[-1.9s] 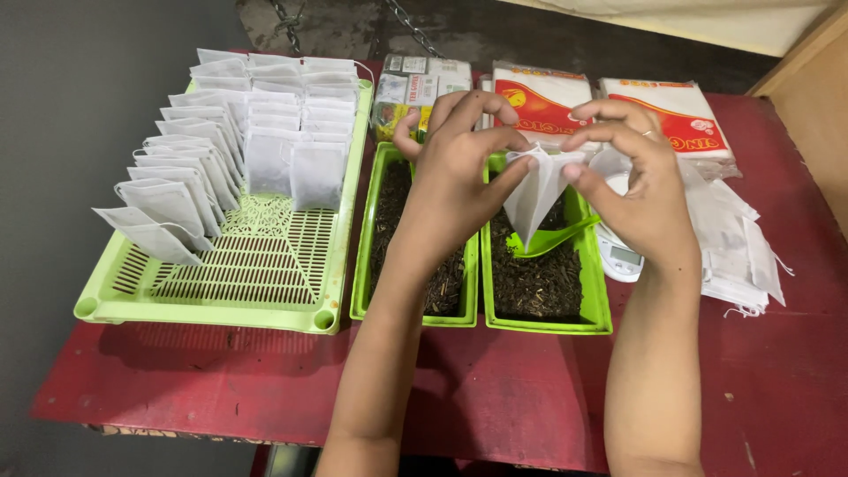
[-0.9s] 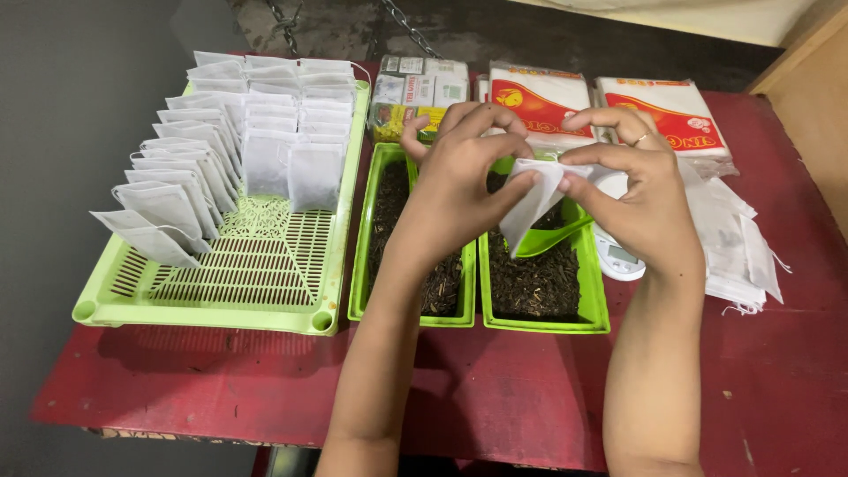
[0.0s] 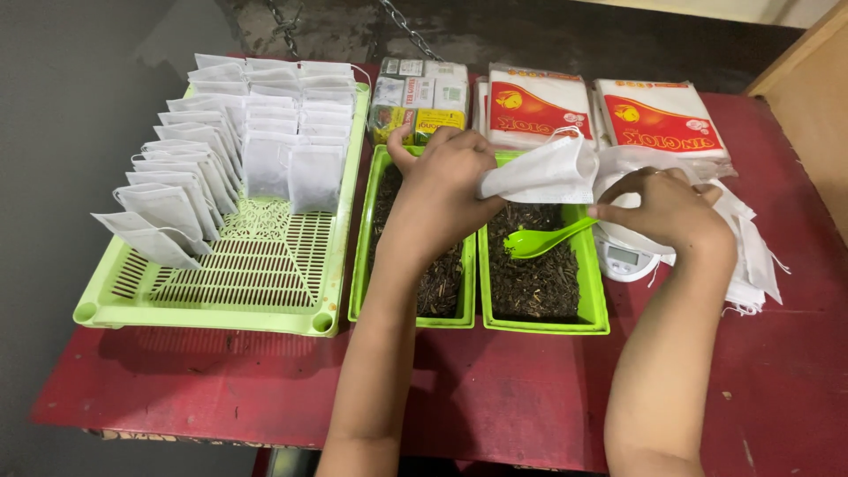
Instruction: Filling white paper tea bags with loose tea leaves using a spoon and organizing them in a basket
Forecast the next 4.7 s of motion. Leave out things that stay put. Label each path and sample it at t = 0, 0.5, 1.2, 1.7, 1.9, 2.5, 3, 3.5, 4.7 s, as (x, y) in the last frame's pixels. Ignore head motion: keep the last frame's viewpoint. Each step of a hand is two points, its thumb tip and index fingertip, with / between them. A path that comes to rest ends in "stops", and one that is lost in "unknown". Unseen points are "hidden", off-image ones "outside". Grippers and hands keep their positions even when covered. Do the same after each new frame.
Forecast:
white paper tea bag: (546, 174) (546, 175) (548, 176) (546, 176) (523, 181) (520, 202) (518, 196) (527, 167) (537, 153)
green plastic spoon: (549, 238) (535, 222) (538, 231) (561, 217) (585, 197) (623, 166) (609, 153) (627, 126) (545, 230)
left hand: (500, 198)/(490, 189) (492, 203)/(494, 180) (495, 202)/(495, 179) (501, 197)/(488, 192) (485, 208)/(457, 213) (488, 233)/(463, 231) (507, 228)/(482, 217) (510, 208)/(488, 191) (516, 190)/(494, 177)
right hand: (588, 210)/(601, 214) (559, 210)/(565, 187) (564, 210)/(576, 193) (602, 174)/(605, 180) (635, 151)/(633, 163) (695, 121)/(685, 136) (688, 136)/(668, 136) (734, 151)/(714, 144) (582, 186)/(587, 180)

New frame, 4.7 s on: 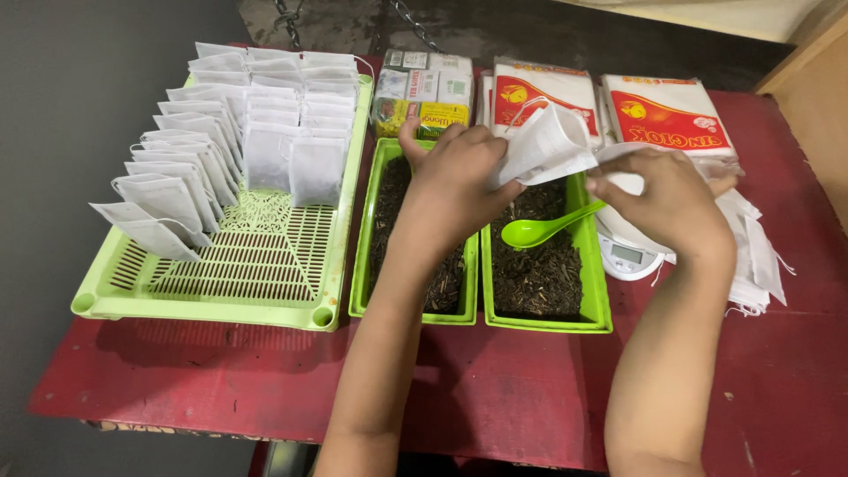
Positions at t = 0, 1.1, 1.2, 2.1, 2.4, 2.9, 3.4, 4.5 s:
white paper tea bag: (543, 148) (569, 141) (576, 141) (567, 122) (567, 123) (581, 123) (579, 136) (568, 182)
left hand: (521, 186)/(499, 173) (526, 150)/(520, 141) (540, 157)/(523, 142) (557, 194)/(539, 178) (555, 185)/(531, 186) (544, 188)/(524, 182) (557, 195)/(543, 161) (554, 162)/(553, 161)
right hand: (588, 182)/(593, 177) (608, 135)/(623, 141) (617, 132)/(623, 129) (578, 169)/(578, 160) (565, 180)/(567, 171) (573, 176)/(571, 173) (569, 183)/(570, 185) (576, 193)/(586, 146)

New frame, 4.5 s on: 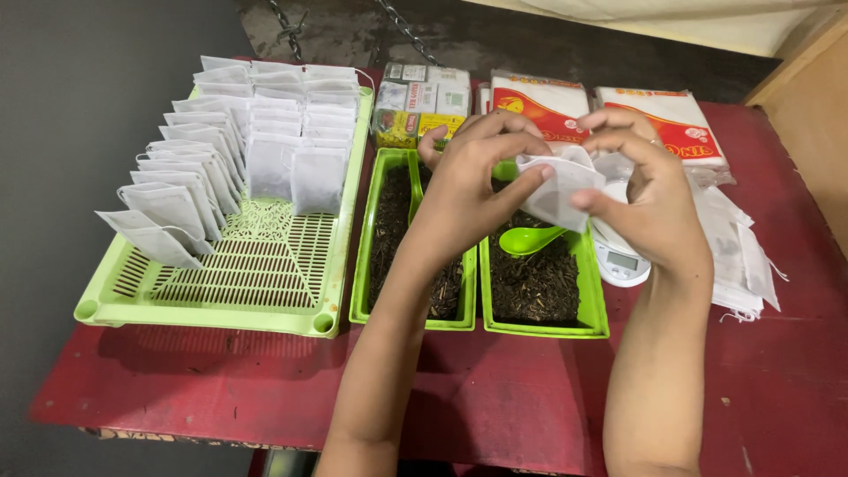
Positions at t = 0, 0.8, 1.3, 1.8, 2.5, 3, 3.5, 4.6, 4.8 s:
white paper tea bag: (562, 188) (554, 184) (540, 184) (537, 194) (546, 185) (553, 191) (550, 170) (548, 178) (550, 179)
left hand: (548, 169)/(547, 168) (553, 180)/(537, 156) (526, 160)/(523, 160) (541, 178)/(533, 164) (575, 227)/(559, 159) (551, 252)/(538, 190) (522, 212)/(508, 185) (513, 213)/(508, 183) (506, 217)/(505, 182)
right hand: (570, 199)/(578, 154) (575, 160)/(577, 157) (584, 157)/(586, 158) (562, 175)/(563, 170) (578, 172)/(580, 169) (598, 177)/(603, 166) (598, 190)/(599, 157) (584, 213)/(583, 200) (558, 224)/(566, 204)

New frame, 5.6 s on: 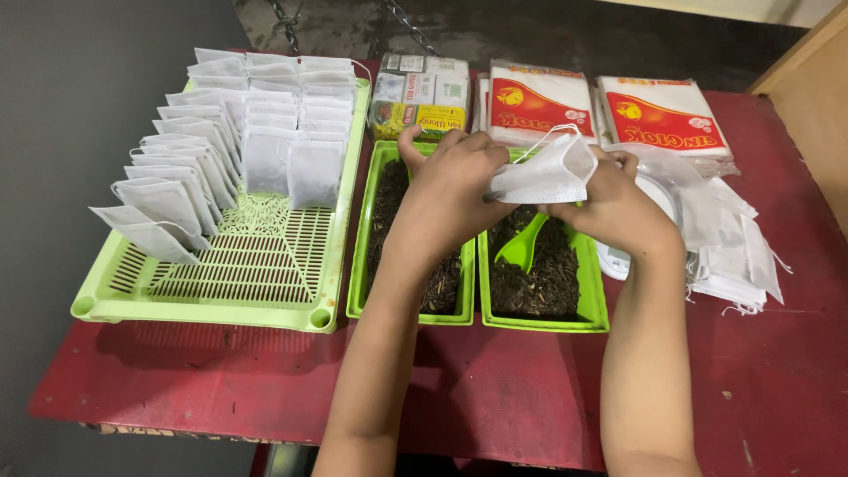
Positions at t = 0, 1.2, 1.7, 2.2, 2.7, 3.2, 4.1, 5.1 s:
white paper tea bag: (547, 172) (509, 199) (513, 196) (515, 182) (514, 179) (518, 171) (552, 158) (567, 121)
green plastic spoon: (533, 229) (612, 164) (588, 155) (634, 117) (558, 213) (539, 244) stops
left hand: (504, 211)/(501, 175) (486, 225)/(462, 231) (512, 232)/(470, 228) (512, 222)/(477, 215) (503, 217)/(476, 201) (510, 214)/(481, 201) (543, 195)/(539, 166) (539, 184)/(526, 185)
right hand: (550, 212)/(551, 178) (687, 132)/(687, 139) (657, 140)/(653, 144) (745, 112)/(739, 122) (586, 184)/(585, 180) (585, 203)/(601, 195) (591, 143)/(594, 141) (544, 186)/(548, 168)

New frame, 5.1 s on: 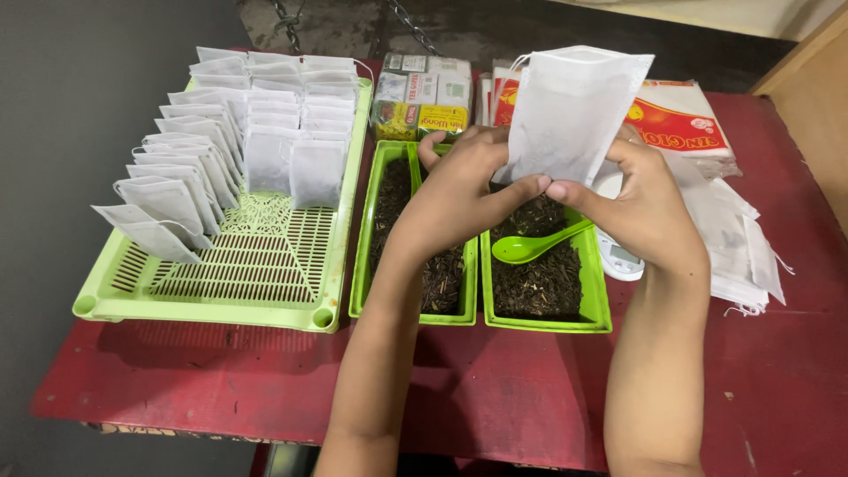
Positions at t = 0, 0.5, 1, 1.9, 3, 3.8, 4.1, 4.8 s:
white paper tea bag: (570, 119) (584, 128) (569, 132) (581, 153) (565, 162) (549, 147) (544, 142) (614, 137)
left hand: (542, 182)/(529, 183) (547, 190)/(539, 173) (549, 191)/(522, 191) (541, 207)/(535, 194) (538, 168)/(532, 164) (509, 145)/(498, 142) (501, 136)/(500, 138) (574, 131)/(575, 139)
right hand: (546, 185)/(550, 167) (558, 176)/(557, 179) (551, 171)/(553, 152) (561, 172)/(551, 150) (550, 177)/(552, 152) (579, 146)/(591, 144) (580, 145)/(585, 142) (646, 143)/(654, 141)

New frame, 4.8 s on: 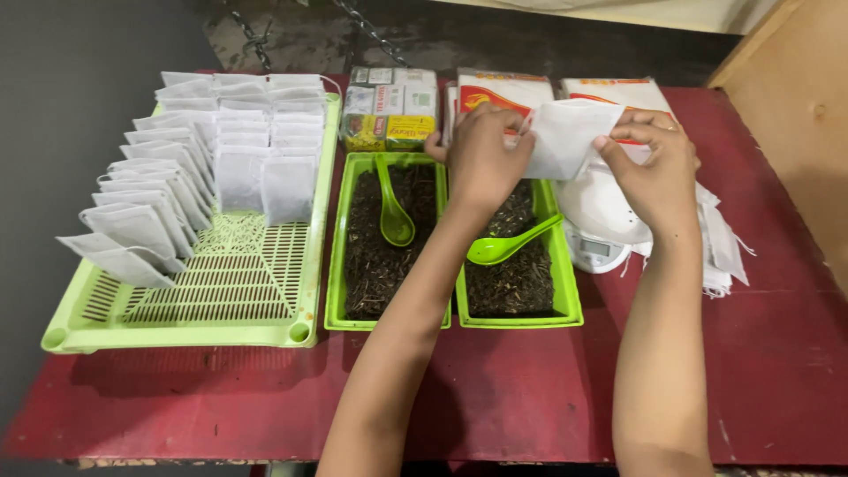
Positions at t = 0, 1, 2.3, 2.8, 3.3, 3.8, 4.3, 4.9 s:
white paper tea bag: (567, 138) (634, 156) (625, 153) (633, 154) (633, 162) (609, 133) (375, 133) (165, 218)
left hand: (528, 135)/(529, 142) (606, 146)/(600, 145) (585, 125)/(569, 132) (620, 145)/(605, 130) (603, 156)/(598, 153) (568, 126)/(572, 126) (333, 128)/(336, 127) (116, 217)/(114, 213)
right hand: (598, 142)/(605, 139) (662, 167)/(662, 161) (684, 169)/(682, 158) (655, 166)/(660, 153) (660, 176)/(669, 169) (641, 140)/(652, 144) (407, 139)/(413, 129) (210, 216)/(213, 214)

